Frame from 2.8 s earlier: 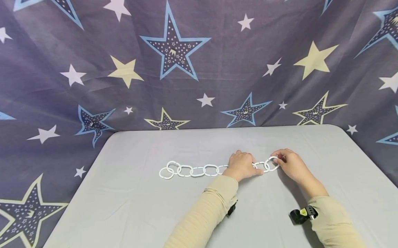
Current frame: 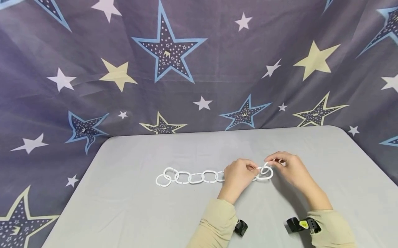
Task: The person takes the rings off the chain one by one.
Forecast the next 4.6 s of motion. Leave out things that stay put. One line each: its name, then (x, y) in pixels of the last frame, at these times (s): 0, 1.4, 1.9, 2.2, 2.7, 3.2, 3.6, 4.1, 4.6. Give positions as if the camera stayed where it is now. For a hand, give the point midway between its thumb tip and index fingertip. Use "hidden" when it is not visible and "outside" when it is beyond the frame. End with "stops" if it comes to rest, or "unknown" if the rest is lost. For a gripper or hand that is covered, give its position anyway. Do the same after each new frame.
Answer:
white plastic ring: (266, 168) (266, 169) (265, 169) (266, 166) (266, 161) (266, 155) (264, 149) (263, 146) (263, 143)
right hand: (262, 162) (261, 163) (262, 163) (263, 161) (265, 155) (265, 148) (265, 143) stops

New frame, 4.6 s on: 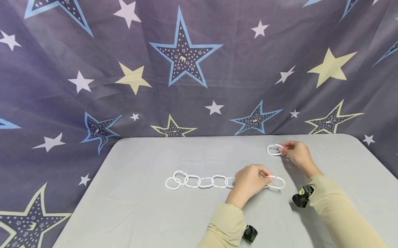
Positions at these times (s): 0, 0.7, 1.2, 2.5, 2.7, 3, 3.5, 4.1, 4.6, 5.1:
left hand: (268, 177) (268, 176) (267, 175) (265, 174) (266, 175) (266, 175) (265, 175) (258, 175) (259, 180) (256, 179)
right hand: (275, 147) (274, 149) (275, 148) (274, 166) (272, 172) (271, 175) stops

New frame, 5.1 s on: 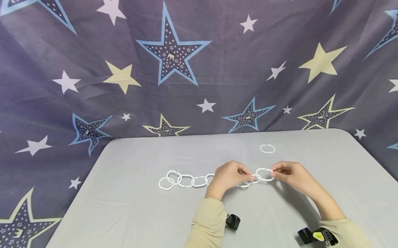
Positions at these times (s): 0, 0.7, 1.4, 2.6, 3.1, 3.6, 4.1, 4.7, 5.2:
white plastic ring: (265, 174) (264, 175) (262, 176) (261, 181) (260, 182) (260, 182) (262, 184) (268, 178) (275, 172)
left hand: (249, 176) (246, 172) (246, 170) stops
right hand: (265, 173) (263, 171) (261, 171) (258, 175) (258, 176) (258, 177) (258, 179) (265, 173) (273, 166)

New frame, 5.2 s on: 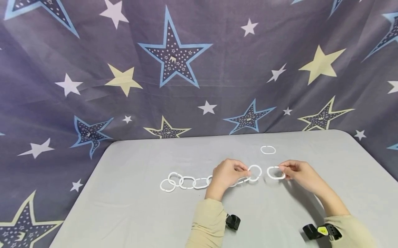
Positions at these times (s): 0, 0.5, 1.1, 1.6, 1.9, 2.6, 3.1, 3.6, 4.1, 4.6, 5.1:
white plastic ring: (276, 173) (273, 166) (273, 161) stops
right hand: (274, 167) (272, 160) (272, 155) (271, 156) (271, 156) (271, 155) (269, 157) (265, 161) (256, 166) (251, 167) (246, 171)

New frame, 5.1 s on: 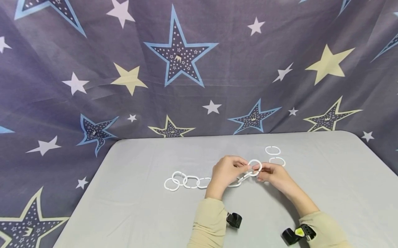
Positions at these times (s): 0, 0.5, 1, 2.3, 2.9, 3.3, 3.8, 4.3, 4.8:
white plastic ring chain: (209, 181) (209, 182) (209, 181) (205, 183) (224, 183) stops
left hand: (245, 165) (244, 164) (244, 164) (239, 163) (234, 164) (232, 165) (229, 166) stops

